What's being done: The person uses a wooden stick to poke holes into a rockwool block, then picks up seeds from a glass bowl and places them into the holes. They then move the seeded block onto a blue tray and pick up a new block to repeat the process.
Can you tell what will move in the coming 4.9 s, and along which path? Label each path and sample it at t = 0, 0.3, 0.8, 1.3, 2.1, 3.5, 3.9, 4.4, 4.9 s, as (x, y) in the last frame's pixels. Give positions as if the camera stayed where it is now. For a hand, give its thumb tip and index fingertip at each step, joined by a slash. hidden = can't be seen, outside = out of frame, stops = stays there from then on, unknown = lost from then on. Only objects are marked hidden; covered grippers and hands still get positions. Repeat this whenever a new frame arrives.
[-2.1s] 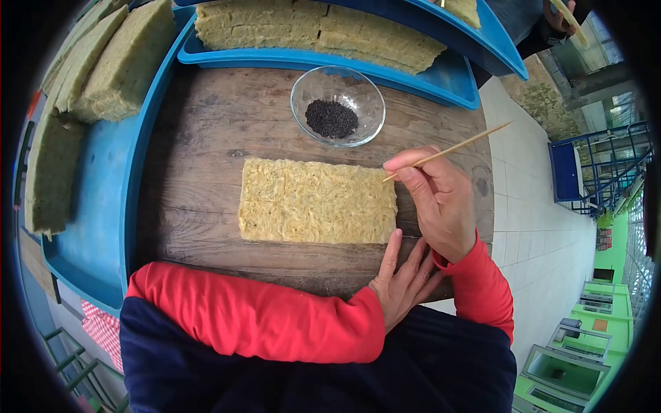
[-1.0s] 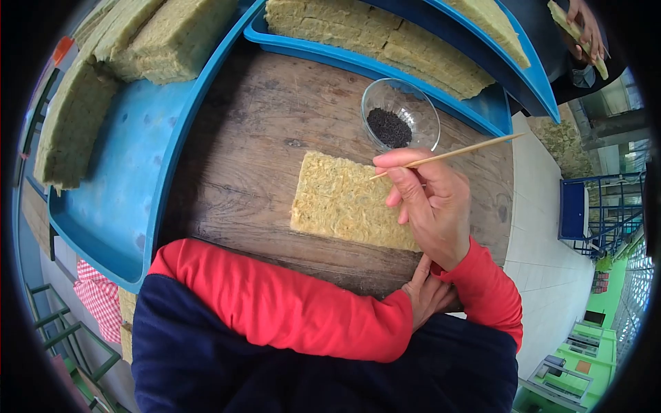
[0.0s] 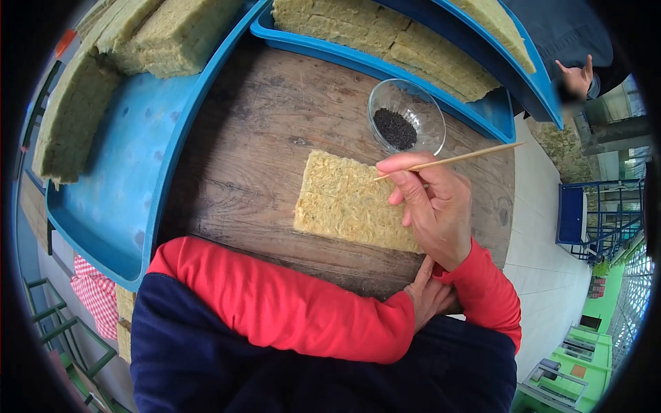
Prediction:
thin wooden stick: (447, 161) (453, 159) (463, 186) (442, 174) (441, 175) (477, 161) (422, 138) (424, 141) (416, 143)
right hand: (389, 171)/(380, 163) (396, 167)/(383, 163) (397, 181)/(379, 176) (377, 184)/(365, 178) (380, 184)/(366, 181) (409, 168)/(397, 161) (354, 158)/(340, 151) stops

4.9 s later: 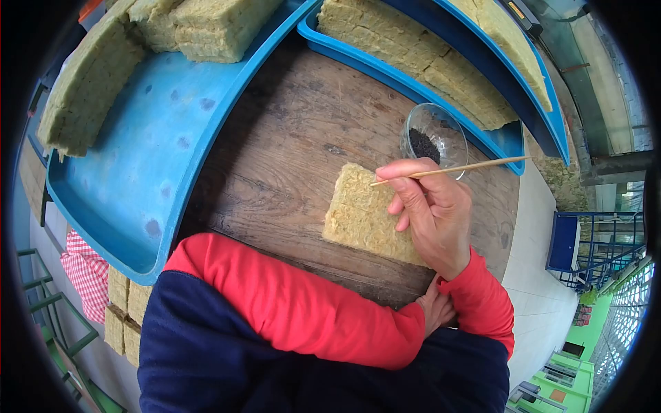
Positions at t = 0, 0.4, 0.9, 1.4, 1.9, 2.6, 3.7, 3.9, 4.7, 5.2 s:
thin wooden stick: (450, 169) (450, 170) (451, 188) (443, 188) (442, 197) (441, 193) (439, 187) (470, 179) (518, 173) (478, 223)
left hand: (429, 320)/(459, 302) (424, 323)/(456, 305) (423, 314)/(453, 287) (372, 275)/(400, 228) (163, 148)/(202, 107) (69, 60)/(94, 47) (205, 58)/(284, 16) (172, 46)/(202, 32) (430, 341)/(471, 319) (346, 256)/(350, 201)
right hand: (391, 177)/(380, 171) (389, 179)/(378, 172) (385, 193)/(373, 183) (379, 195)/(365, 190) (377, 198)/(362, 193) (377, 194)/(363, 186) (378, 189)/(361, 185) (406, 182)/(388, 174) (499, 198)/(498, 183) (473, 238)/(486, 198)

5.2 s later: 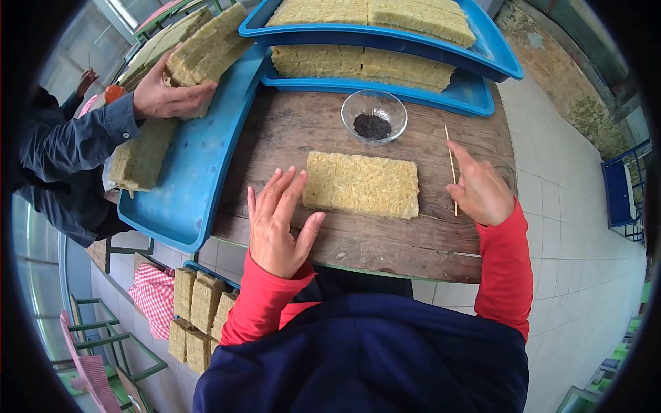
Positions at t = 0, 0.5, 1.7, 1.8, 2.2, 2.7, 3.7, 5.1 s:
yellow rockwool block: (362, 185) (359, 185) (376, 223) stops
left hand: (319, 215)/(303, 172) (324, 205)/(304, 164) (328, 252)/(322, 177) (327, 254)/(319, 177) (328, 254)/(326, 190) (332, 252)/(319, 219) (336, 253)/(318, 219) (337, 257)/(322, 219)
right hand: (453, 186)/(452, 145) (420, 206)/(428, 189) (432, 222)/(433, 196) (433, 223)/(434, 196) (436, 226)/(438, 197) (437, 226)/(439, 197) (435, 165)/(453, 170) (435, 169)/(416, 168)

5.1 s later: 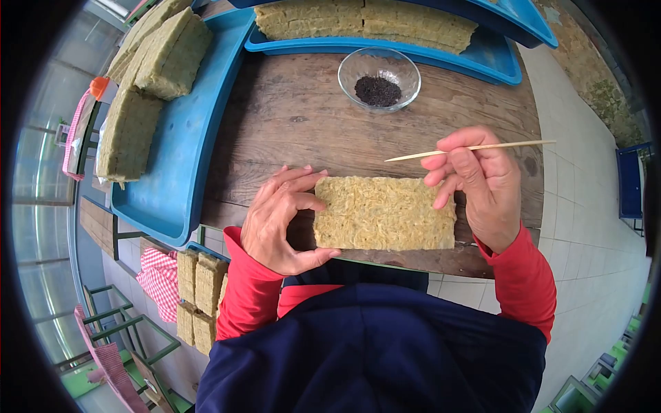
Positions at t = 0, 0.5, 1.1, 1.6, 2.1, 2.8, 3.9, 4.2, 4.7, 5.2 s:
thin wooden stick: (470, 149) (457, 157) (450, 155) stops
right hand: (458, 149)/(433, 145) (433, 162)/(420, 163) (426, 161)/(415, 164) stops

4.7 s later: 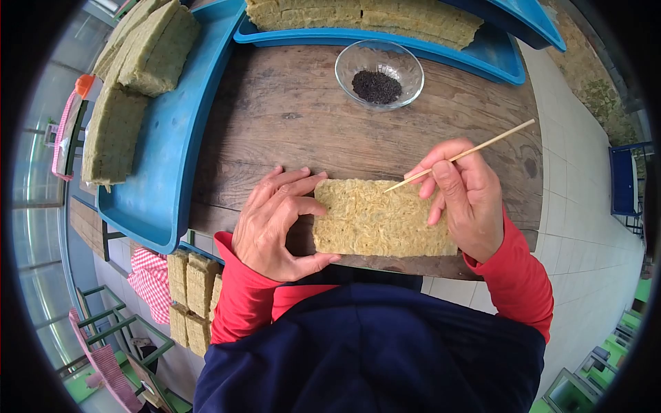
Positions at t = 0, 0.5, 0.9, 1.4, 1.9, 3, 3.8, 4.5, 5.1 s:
thin wooden stick: (460, 156) (459, 156) (459, 152) (488, 125) (505, 100) (475, 165) stops
yellow rockwool block: (384, 218) (384, 218) (384, 218) (384, 218) (384, 218) (381, 219) outside outside outside
right hand: (433, 162)/(420, 164) (433, 163)/(419, 164) (440, 155)/(425, 157) (487, 122)/(463, 113) (504, 118)/(505, 95) (390, 259)/(363, 188) outside outside (123, 39)/(145, 23)

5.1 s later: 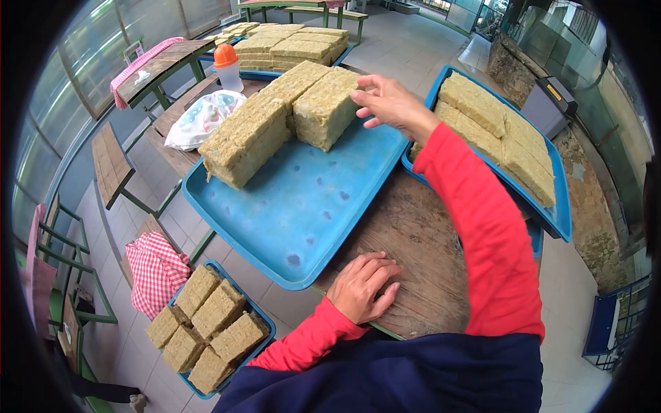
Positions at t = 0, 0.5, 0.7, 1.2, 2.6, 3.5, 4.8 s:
yellow rockwool block: (328, 95) (329, 92) (330, 92) (434, 254) (456, 301) stops
left hand: (393, 284)/(398, 269) (393, 284)/(396, 270) (392, 283)/(396, 270) (389, 279)/(392, 265) (391, 278)/(395, 263) (391, 278)/(394, 264) (422, 309)/(429, 291)
right hand: (348, 89)/(356, 86) (327, 86)/(337, 84) (335, 90)/(363, 85) (469, 257)/(454, 220) (549, 156)/(545, 156) (568, 155)/(573, 145) (485, 302)/(488, 302)

